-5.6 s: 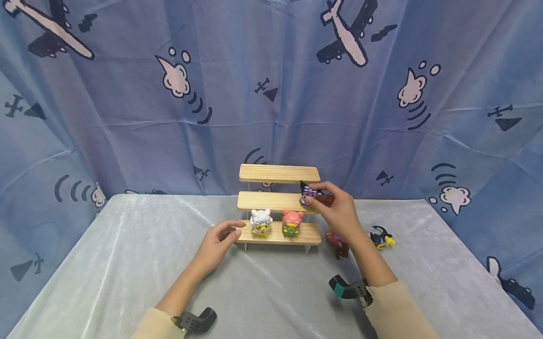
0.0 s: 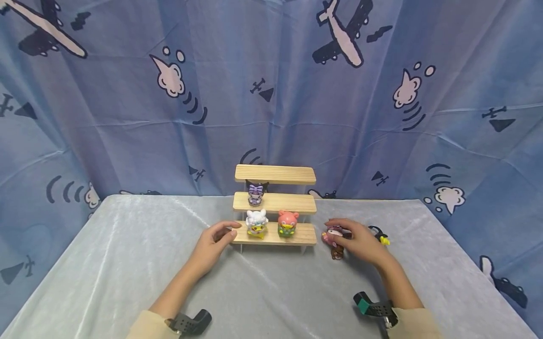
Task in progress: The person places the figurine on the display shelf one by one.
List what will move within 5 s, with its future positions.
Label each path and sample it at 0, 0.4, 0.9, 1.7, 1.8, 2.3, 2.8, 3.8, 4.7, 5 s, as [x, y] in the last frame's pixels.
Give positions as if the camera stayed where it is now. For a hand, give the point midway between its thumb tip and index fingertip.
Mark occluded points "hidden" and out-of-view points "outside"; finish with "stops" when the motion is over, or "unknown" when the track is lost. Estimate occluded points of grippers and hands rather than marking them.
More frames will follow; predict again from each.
pink hooded figurine: [333, 235] [335, 233] [334, 235] [335, 237] [335, 237] [335, 236] [336, 232] [338, 231] [341, 229] [342, 224]
right hand: [339, 230] [342, 227] [347, 229] [345, 232] [345, 232] [347, 231] [348, 227] [346, 226] [350, 224] [352, 219]

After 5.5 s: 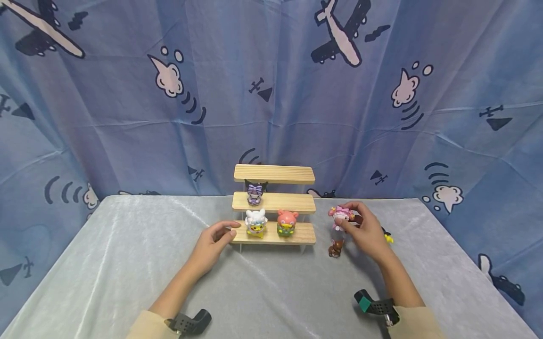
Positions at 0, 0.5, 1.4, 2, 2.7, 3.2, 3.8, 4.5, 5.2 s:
pink hooded figurine: [342, 218] [340, 208] [315, 178] [301, 185] [293, 191] [292, 193] stops
right hand: [352, 212] [351, 204] [328, 177] [312, 180] [304, 187] [304, 191] [302, 195] [313, 185] [343, 191]

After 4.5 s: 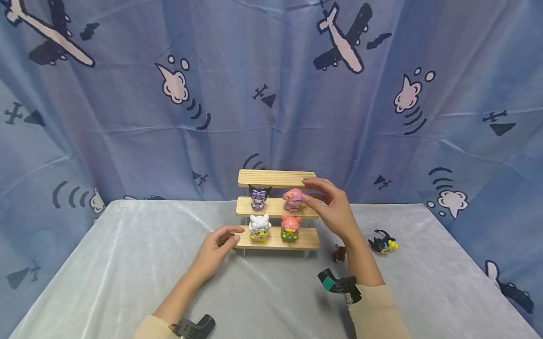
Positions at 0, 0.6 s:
right hand: [317, 189] [346, 195]

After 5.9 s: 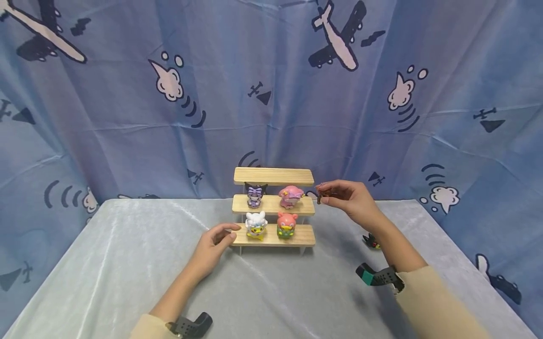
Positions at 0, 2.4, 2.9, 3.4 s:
small brown figurine: [324, 195] [256, 169] stops
right hand: [332, 193] [264, 169] unknown

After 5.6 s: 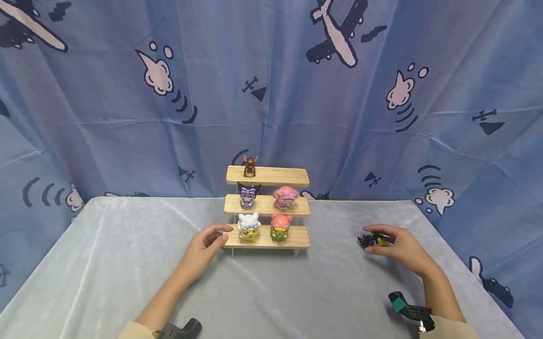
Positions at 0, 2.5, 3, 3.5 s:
black and yellow figurine: [374, 241] hidden hidden [358, 223]

